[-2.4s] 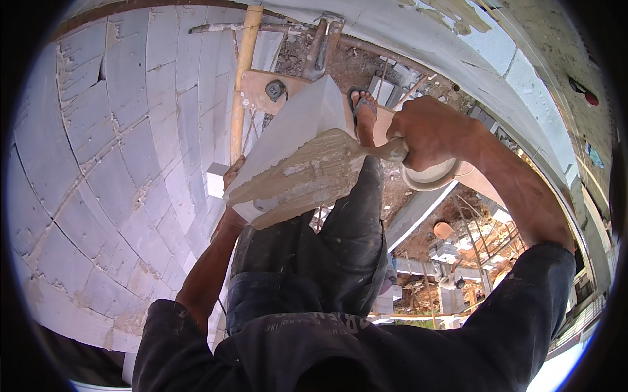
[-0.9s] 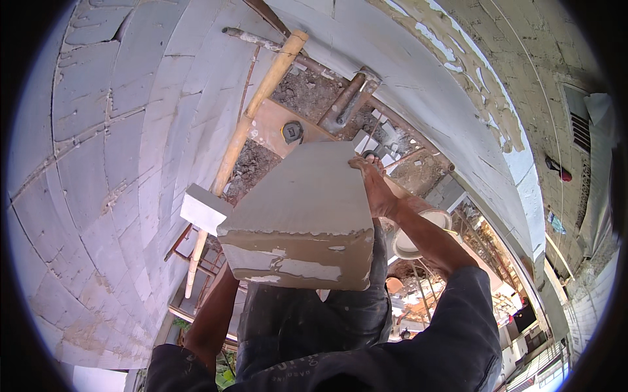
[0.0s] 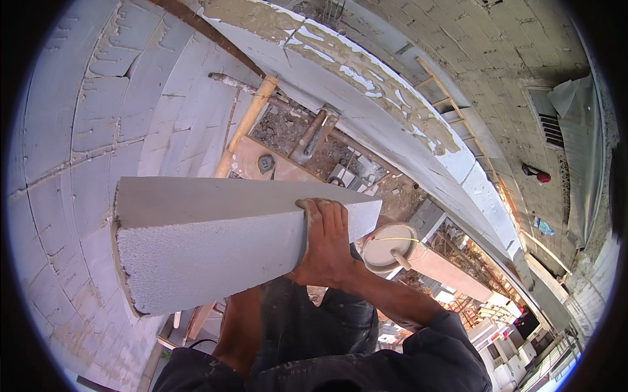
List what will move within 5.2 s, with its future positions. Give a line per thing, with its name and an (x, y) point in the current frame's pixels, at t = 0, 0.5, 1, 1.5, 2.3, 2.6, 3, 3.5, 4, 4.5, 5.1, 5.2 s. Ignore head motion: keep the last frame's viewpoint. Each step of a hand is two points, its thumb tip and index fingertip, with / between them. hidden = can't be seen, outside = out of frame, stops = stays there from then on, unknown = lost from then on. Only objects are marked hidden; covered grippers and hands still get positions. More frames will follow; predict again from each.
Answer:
large white aerated concrete block: (231, 240) (284, 183) outside outside (301, 2) (299, 5) (312, 10) (308, 10) (304, 11) (302, 15) (305, 24) (293, 24)
left hand: (232, 256)/(241, 245) (289, 226)/(307, 212) (351, 97)/(391, 95) (217, 276)/(215, 279) (240, 255)/(235, 253) (276, 173)/(272, 168) (298, 36)/(307, 56) (298, 37)/(308, 55) (296, 40)/(305, 56) (293, 48)/(300, 61) (287, 48)/(295, 56) (267, 47)/(276, 52)
right hand: (283, 260)/(304, 197) (400, 320)/(466, 225) unknown

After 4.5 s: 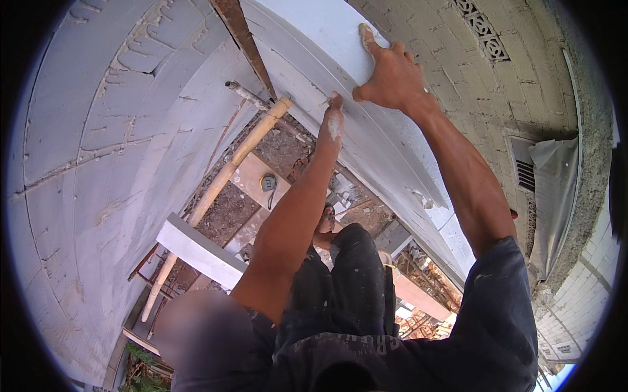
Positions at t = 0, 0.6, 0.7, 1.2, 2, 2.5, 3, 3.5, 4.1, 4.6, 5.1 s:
large white aerated concrete block: (353, 73) (355, 85) (347, 83) (423, 157) (402, 127) (388, 95) (367, 54) (371, 83) (374, 84) (371, 86) (385, 109)
claw hammer with black grip: (321, 156) (321, 156) (321, 156) (321, 156) (321, 156) (321, 156) (324, 158) (323, 180) (301, 104) (330, 154) (435, 257)
left hand: (331, 96)/(328, 103) (324, 92)/(324, 97) (309, 90)/(310, 90) (427, 78)/(408, 49) (391, 98)/(401, 67) (427, 115)/(421, 85) (429, 123)/(427, 91) (401, 136)/(442, 124) (410, 118)/(438, 127) (387, 115)/(430, 126) (359, 109)/(414, 115)
right hand: (363, 90)/(365, 32) (354, 89)/(370, 20) (340, 87)/(354, 17) (470, 169)/(465, 158) (366, 230)/(364, 230) (318, 166)/(323, 165) (313, 163)/(325, 162) (319, 189)/(326, 182) (293, 122)/(300, 101) (299, 160)/(309, 146) (394, 259)/(383, 260)

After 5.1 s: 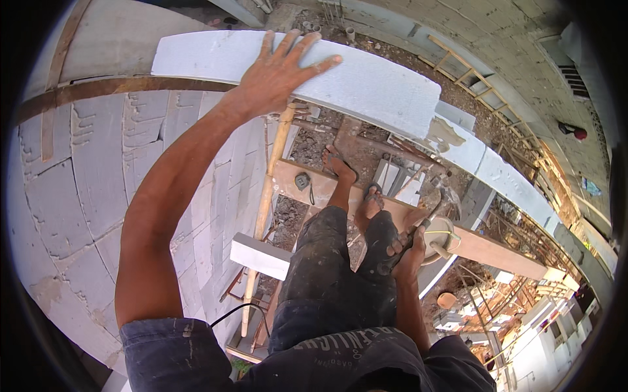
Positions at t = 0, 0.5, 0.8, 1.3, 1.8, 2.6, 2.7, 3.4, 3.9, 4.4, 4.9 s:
large white aerated concrete block: (309, 73) (311, 72) (307, 70) (300, 72) (297, 72) (295, 67) (302, 72) (302, 72) (298, 73) (291, 68) (282, 66)
claw hammer with black grip: (430, 216) (426, 187) (473, 216) (446, 196) (403, 232) (257, 147) (307, 171) (438, 186) (421, 173) (389, 177) (467, 195)
left hand: (292, 87)/(339, 60) (286, 84)/(339, 54) (287, 90)/(339, 58) (289, 91)/(344, 63) (298, 84)/(345, 58) (292, 84)/(339, 58) (287, 87)/(334, 58) (284, 96)/(318, 48) (280, 95)/(318, 53) (292, 93)/(336, 56) (287, 95)/(328, 56)
right hand: (421, 227)/(408, 230) (430, 184)/(414, 190) (472, 208)/(460, 208) (457, 198)/(443, 206) (416, 233)/(412, 238) (308, 166)/(312, 152) (346, 200)/(348, 193) (446, 190)/(427, 196) (436, 181)/(417, 193) (436, 169)/(423, 184) (482, 191)/(471, 201)

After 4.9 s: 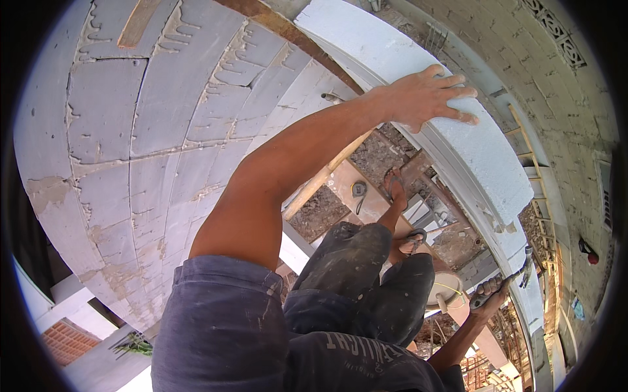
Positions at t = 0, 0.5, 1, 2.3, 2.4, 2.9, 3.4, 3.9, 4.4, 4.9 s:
large white aerated concrete block: (432, 103) (429, 103) (426, 102) (425, 105) (429, 106) (428, 99) (435, 98) (428, 99) (428, 106) (407, 102)
claw hammer with black grip: (508, 280) (495, 253) (488, 258) (488, 253) (502, 277) (495, 262) (487, 259) (482, 254) (486, 287) (493, 292)
left hand: (420, 129)/(476, 124) (393, 51)/(379, 59) (395, 54)/(378, 54) (375, 47)/(351, 52) (380, 49)/(357, 48) (383, 52)/(367, 48) (387, 52)/(369, 49) (384, 59)/(363, 50) (372, 52)/(362, 50) (347, 40)/(343, 37)
right hand: (509, 278)/(499, 281) (501, 256)/(486, 261) (491, 256)/(480, 262) (473, 263)/(470, 267) (492, 278)/(490, 279) (480, 273)/(479, 276) (470, 267)/(469, 270) (464, 257)/(463, 263) (480, 277)/(479, 279) (485, 271)/(480, 270)

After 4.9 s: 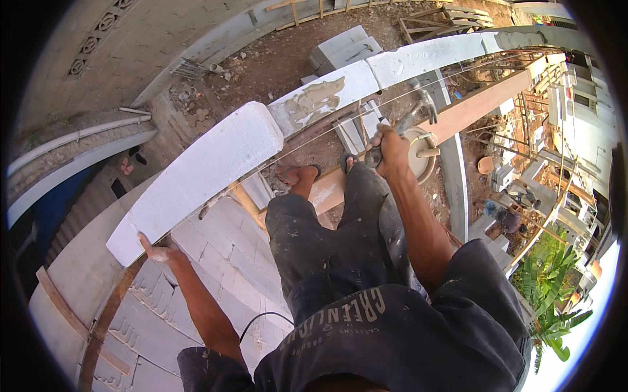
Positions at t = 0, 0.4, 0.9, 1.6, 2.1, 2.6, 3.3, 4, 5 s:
large white aerated concrete block: (196, 176) (197, 179) (203, 182) (201, 196) (186, 163) (184, 174) (187, 188) (179, 187) (175, 192)
claw hammer with black grip: (404, 122) (389, 113) (379, 111) (352, 163) (455, 62) (269, 83) (274, 79) (299, 54) (131, 235)
left hand: (139, 233)/(140, 226) (138, 236)/(138, 228) (140, 243)/(141, 235) (147, 248)/(147, 238) (275, 184)/(244, 115) (255, 173)/(267, 123) (272, 161)/(273, 113) (165, 203)/(174, 208) (178, 194)/(181, 203)
right hand: (372, 132)/(370, 137) (363, 133)/(360, 140) (351, 145)/(351, 151) (355, 198)/(360, 197) (445, 101)/(454, 98) (290, 80)/(297, 72) (298, 76)/(293, 71) (304, 66)/(311, 65) (142, 231)/(141, 213)

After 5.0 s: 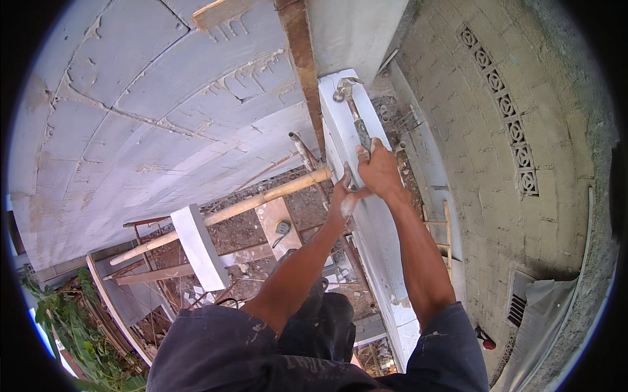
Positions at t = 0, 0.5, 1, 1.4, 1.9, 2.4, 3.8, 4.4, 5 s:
large white aerated concrete block: (371, 181) (372, 196) (375, 180) (379, 182) (378, 185) (384, 200) (364, 208) (366, 208) (363, 201)
claw hammer with black grip: (358, 122) (361, 121) (449, 200) (441, 241) (441, 244) (432, 343) (409, 225) (408, 226) (400, 208)
left hand: (372, 190)/(348, 169) (375, 181)/(352, 159) (387, 173)/(360, 141) (401, 146)/(389, 130) (397, 143)/(390, 126) (411, 181)/(407, 154) (319, 183)/(373, 204) (322, 178)/(373, 200) (325, 184)/(372, 205)
right hand: (364, 148)/(375, 149) (365, 136)/(377, 142) (428, 219)/(430, 219) (419, 254)/(426, 253) (421, 254)/(426, 252) (411, 339)/(406, 342) (421, 242)/(418, 240) (415, 243)/(412, 244) (406, 226)/(404, 229)

